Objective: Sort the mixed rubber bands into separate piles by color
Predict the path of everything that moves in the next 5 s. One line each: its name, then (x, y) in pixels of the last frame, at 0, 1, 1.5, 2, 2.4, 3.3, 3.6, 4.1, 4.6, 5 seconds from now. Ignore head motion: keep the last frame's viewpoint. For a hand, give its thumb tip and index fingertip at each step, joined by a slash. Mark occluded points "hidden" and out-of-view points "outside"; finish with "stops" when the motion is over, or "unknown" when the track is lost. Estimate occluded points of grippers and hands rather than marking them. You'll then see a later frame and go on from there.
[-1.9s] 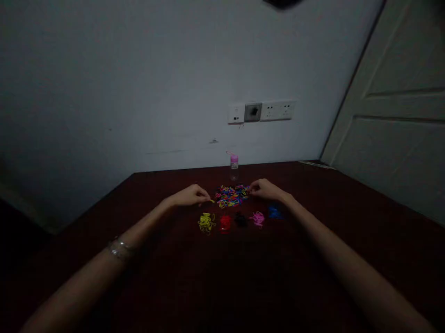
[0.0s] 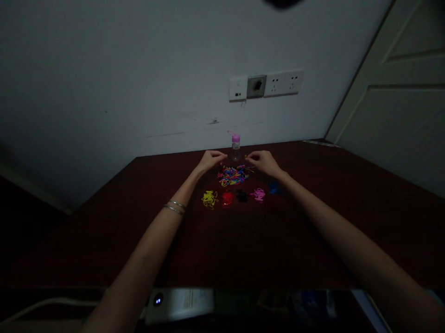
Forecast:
yellow rubber band: (245, 159) (244, 157) (242, 158) (241, 159) (243, 159) (208, 187) (207, 192) hidden hidden hidden
left hand: (227, 155)/(227, 159) (244, 157)/(245, 159) (241, 158)/(242, 159) (240, 160)/(240, 160) (241, 160)/(242, 161) (205, 187)/(206, 187) (202, 191)/(205, 191) (207, 182)/(208, 183) (213, 165)/(214, 167) (213, 165)/(214, 167)
right hand: (247, 159)/(246, 160) (244, 157)/(244, 159) (244, 158)/(243, 159) (264, 155)/(262, 156) (278, 160)/(276, 162) (278, 160)/(277, 162) (278, 159)/(277, 162) (277, 160)/(276, 163) (278, 162)/(275, 164) (278, 164)/(275, 164)

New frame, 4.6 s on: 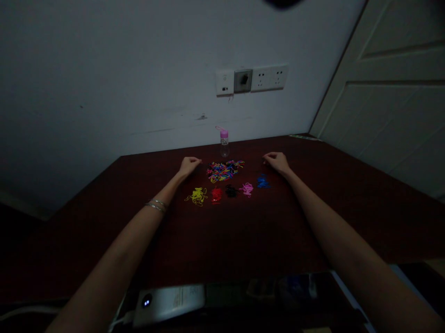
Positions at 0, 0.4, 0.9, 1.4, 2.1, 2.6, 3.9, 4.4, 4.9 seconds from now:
yellow rubber band: hidden hidden hidden (242, 164) (252, 137) (232, 149) hidden hidden hidden
left hand: (202, 162)/(202, 164) (201, 162)/(202, 164) (201, 162)/(202, 165) (201, 162)/(202, 165) (201, 163)/(202, 165) (201, 162)/(202, 165) (208, 169)/(208, 169) stops
right hand: (265, 157)/(263, 159) (265, 159)/(262, 159) (246, 167)/(246, 166) (244, 166)/(244, 167) (255, 142)/(253, 142) (236, 153)/(235, 154) (269, 156)/(268, 157) stops

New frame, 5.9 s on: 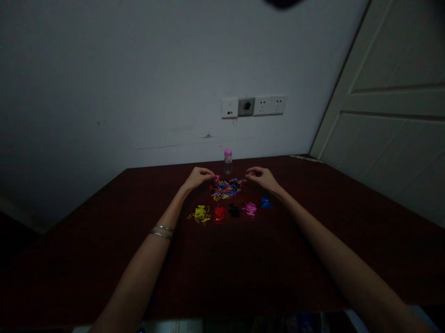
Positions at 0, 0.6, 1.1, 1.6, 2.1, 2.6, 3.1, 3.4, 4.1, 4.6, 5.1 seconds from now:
pink rubber band: (217, 177) (226, 180) (223, 182) (221, 182) (247, 205) hidden hidden hidden hidden hidden hidden
red rubber band: hidden hidden hidden hidden hidden hidden hidden hidden (246, 182) (243, 172) (234, 186)
left hand: (214, 177)/(215, 178) (221, 181)/(224, 181) (219, 181)/(221, 182) (221, 181)/(223, 183) (245, 207)/(247, 208) (232, 180)/(233, 182) (191, 171)/(193, 174) stops
right hand: (247, 177)/(247, 173) (224, 185)/(223, 181) (228, 183)/(228, 182) (241, 178)/(242, 168) (262, 177)/(260, 174) (259, 180)/(257, 178) (250, 184)/(248, 183) (248, 183)/(247, 183) (249, 183)/(248, 184) (247, 172)/(246, 173) (237, 186)/(236, 188)

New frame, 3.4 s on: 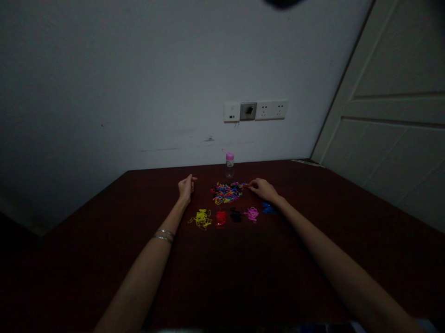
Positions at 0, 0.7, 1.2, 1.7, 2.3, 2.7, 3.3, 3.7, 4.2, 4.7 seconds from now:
red rubber band: hidden (247, 186) (245, 176) (236, 191) (221, 213) hidden hidden hidden hidden hidden
red rubber band: hidden hidden hidden hidden hidden hidden (213, 192) (211, 190) (211, 174) (217, 185)
left hand: (192, 175)/(196, 179) (192, 175)/(197, 179) (192, 175)/(197, 179) (193, 176)/(197, 180) (196, 178)/(200, 182) (204, 184)/(206, 185) (210, 192)/(211, 190) (209, 191)/(210, 190) (209, 176)/(210, 176) (212, 184)/(216, 185)
right hand: (250, 188)/(249, 187) (251, 188)/(250, 188) (249, 177)/(248, 177) (239, 191)/(238, 193) (226, 214)/(224, 214) (254, 183)/(252, 183) (270, 184)/(267, 184) stops

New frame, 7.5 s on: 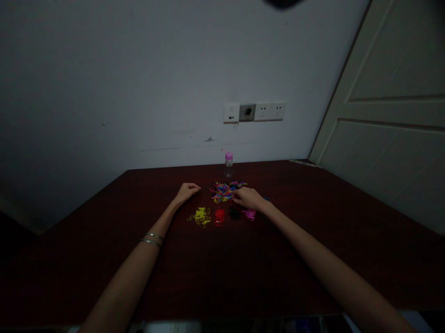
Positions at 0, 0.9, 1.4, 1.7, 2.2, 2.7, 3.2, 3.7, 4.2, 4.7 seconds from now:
red rubber band: hidden (237, 170) (227, 187) (221, 209) hidden hidden hidden hidden hidden hidden
red rubber band: hidden hidden hidden hidden hidden hidden hidden hidden (210, 190) (214, 178)
right hand: (234, 199)/(235, 199) (241, 170)/(239, 172) (229, 187)/(228, 188) (225, 206)/(223, 209) (246, 184)/(246, 186) (269, 180)/(268, 183) stops

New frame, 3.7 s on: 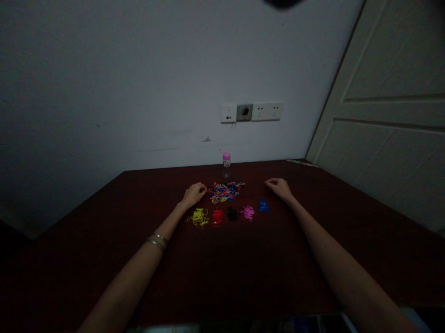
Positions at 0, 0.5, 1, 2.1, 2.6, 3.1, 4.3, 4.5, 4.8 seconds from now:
red rubber band: hidden (208, 190) (212, 179) (217, 207) (217, 210) hidden hidden hidden hidden
left hand: (205, 191)/(207, 191) (205, 191)/(206, 192) (208, 178)/(209, 180) (213, 205)/(216, 207) (214, 208)/(216, 209) (204, 186)/(202, 191) (200, 187)/(200, 191) stops
right hand: (266, 182)/(265, 184) (266, 182)/(265, 185) (266, 182)/(265, 184) (266, 182)/(265, 185) (266, 183)/(265, 185) (255, 185)/(253, 185) (237, 197)/(235, 197) stops

